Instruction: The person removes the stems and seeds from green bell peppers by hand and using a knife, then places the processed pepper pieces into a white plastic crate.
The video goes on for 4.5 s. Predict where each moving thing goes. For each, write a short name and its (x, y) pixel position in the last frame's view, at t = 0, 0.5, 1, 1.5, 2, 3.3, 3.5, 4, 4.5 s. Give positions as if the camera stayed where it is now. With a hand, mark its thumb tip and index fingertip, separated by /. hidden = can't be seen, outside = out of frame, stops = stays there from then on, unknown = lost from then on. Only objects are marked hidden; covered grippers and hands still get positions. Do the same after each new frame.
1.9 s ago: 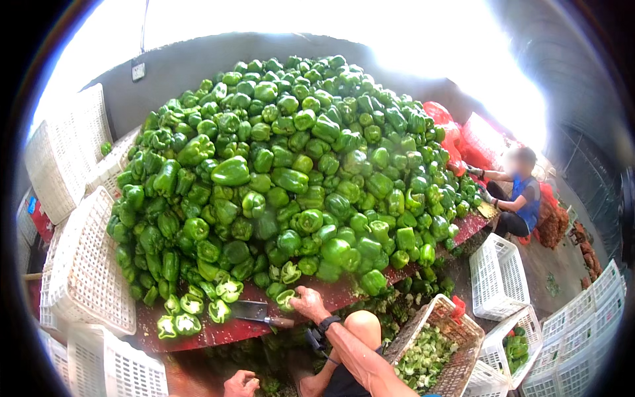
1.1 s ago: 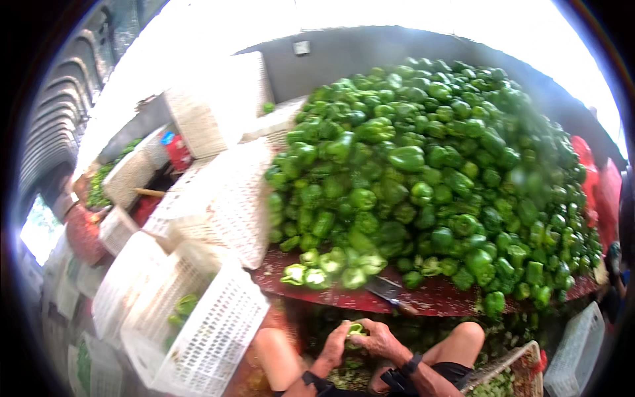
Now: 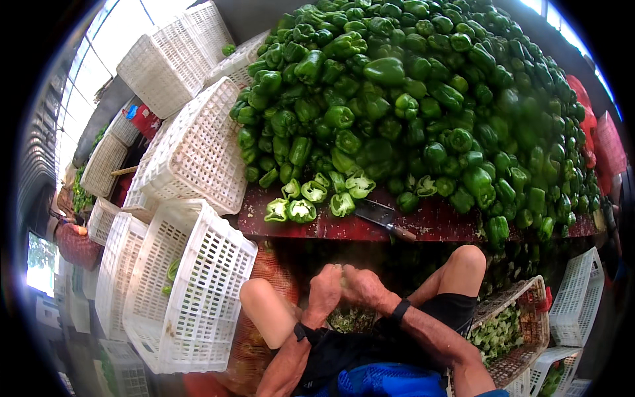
green bell pepper half: (343, 281) (338, 286) (334, 295) (363, 295) (332, 273) hidden hidden hidden hidden
green bell pepper half: (302, 210) (302, 210) (302, 210) (302, 210) (302, 210) (308, 220) (311, 218) (302, 271) (307, 271)
left hand: (335, 269)/(337, 273) (333, 273)/(337, 268) (325, 269)/(339, 273) (356, 289)/(370, 280) (305, 256)/(341, 244) (321, 268)/(321, 264) (321, 264)/(321, 260) (312, 272)/(315, 261) (310, 257)/(320, 267)
right hand: (340, 288)/(347, 275) (345, 284)/(341, 276) (413, 265)/(398, 267) (390, 291)/(382, 283) (332, 287)/(325, 264) (317, 220)/(315, 210) (324, 215)/(322, 207) (316, 262)/(307, 252) (311, 273)/(315, 269)

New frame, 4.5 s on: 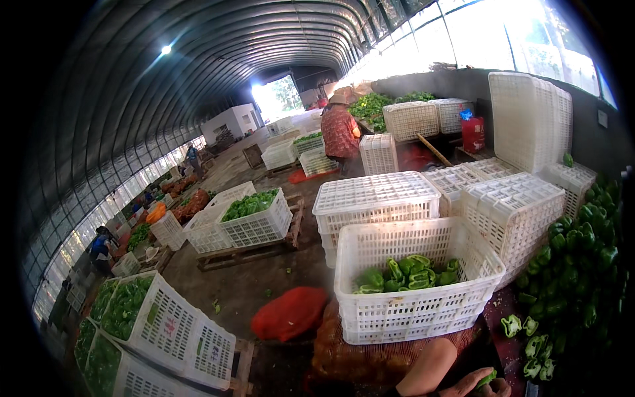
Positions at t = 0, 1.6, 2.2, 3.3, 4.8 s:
green bell pepper half: (486, 379) (494, 381) (461, 317) hidden hidden
green bell pepper half: (532, 368) (532, 368) (532, 368) (474, 391) (471, 389)
left hand: (491, 373)/(485, 384) (491, 391)/(503, 374) (462, 328)/(463, 298) (485, 379)/(482, 386) (475, 379)/(484, 381)
right hand: (487, 384)/(487, 383) (495, 396)/outside outside (482, 393)/(485, 390) outside

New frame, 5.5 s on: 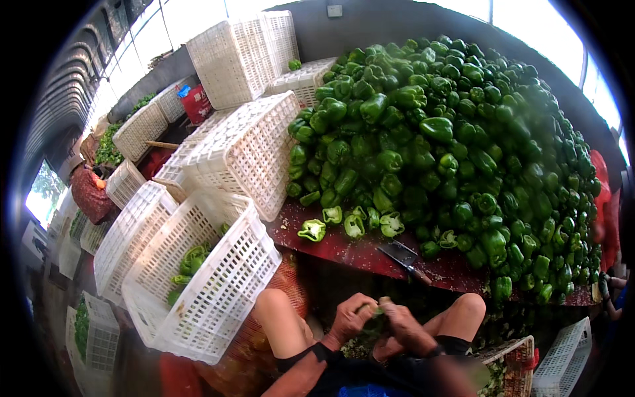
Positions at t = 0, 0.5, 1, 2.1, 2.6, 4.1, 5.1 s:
green bell pepper half: (354, 225) (354, 225) (354, 225) (353, 294) hidden (324, 305) (318, 257)
left hand: (367, 303)/(369, 302) (335, 284)/(347, 280) (181, 266)/(157, 252) (339, 286)/(345, 287) (361, 297)/(360, 301) (327, 301)/(329, 295) (295, 284)/(306, 277)
right hand: (401, 312)/(391, 308) (336, 300)/(340, 289) (363, 242)/(365, 244) (345, 298)/(348, 289) (348, 303)/(348, 294) (446, 330)/(441, 323) (312, 256)/(312, 242)

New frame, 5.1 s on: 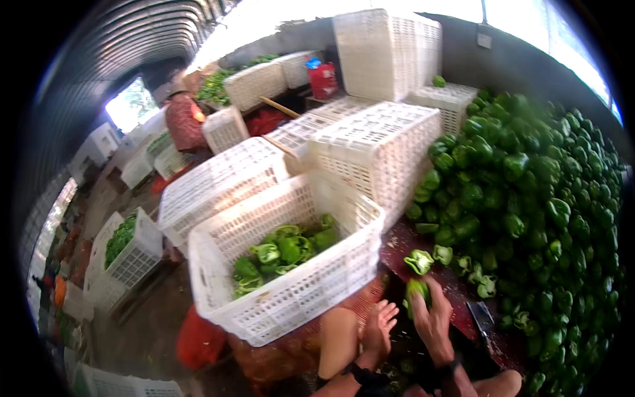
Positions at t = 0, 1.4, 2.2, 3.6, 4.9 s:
green bell pepper half: (419, 261) (412, 353) (431, 358) (451, 369) (431, 344)
left hand: (376, 307)/(385, 301) (413, 337)/(417, 336) (427, 352)/(434, 342) (443, 351)/(455, 351) (417, 330)/(427, 322)
right hand: (417, 293)/(421, 279) (406, 358)/(414, 343) (427, 356)/(430, 351) (439, 375)/(441, 375) (425, 361)/(421, 358)

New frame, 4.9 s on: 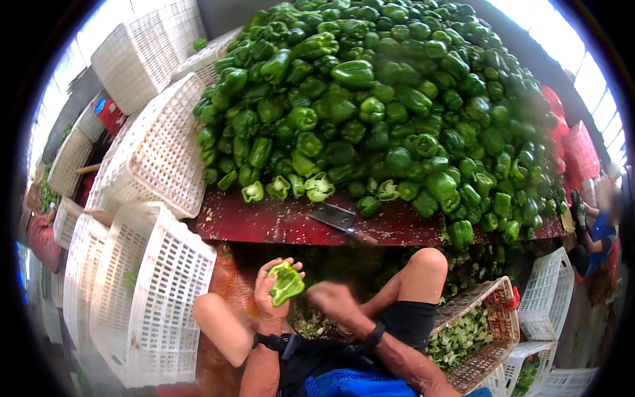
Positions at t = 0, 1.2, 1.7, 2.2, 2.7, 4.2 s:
green bell pepper half: (285, 283) (124, 266) hidden hidden hidden hidden
green bell pepper half: (319, 187) (319, 187) (326, 187) (325, 190) (327, 192) (304, 303)
left hand: (272, 276)/(279, 261) (276, 295)/(286, 285) (296, 283)/(295, 275) (299, 283)/(299, 276) (295, 277)/(298, 270) (298, 277)/(318, 290)
right hand: (311, 295)/(308, 293) (175, 278)/(164, 257) (317, 195)/(329, 186) (317, 203)/(328, 188) (334, 191)/(334, 187) (310, 308)/(308, 297)

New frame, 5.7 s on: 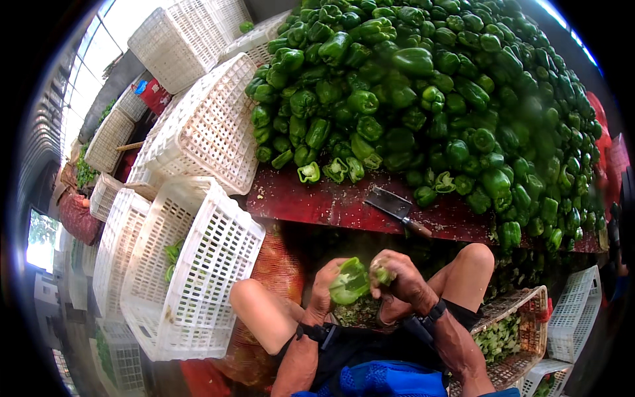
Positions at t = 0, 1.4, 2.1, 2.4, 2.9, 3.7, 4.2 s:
green bell pepper half: (349, 281) (352, 251) hidden hidden hidden hidden hidden
green bell pepper half: (425, 196) (425, 196) (425, 196) (422, 196) (421, 196) (354, 263) (355, 269)
left hand: (335, 267)/(352, 262) (355, 262)/(346, 231) (231, 259)/(224, 243) (352, 281)/(353, 267) (355, 265)/(356, 255) (350, 255)/(352, 249) (347, 254)/(351, 261)
right hand: (380, 267)/(373, 267) (420, 251)/(414, 253) (456, 208)/(458, 216) (419, 206)/(430, 195) (428, 205)/(424, 202) (364, 272)/(366, 264) (359, 281)/(366, 275)

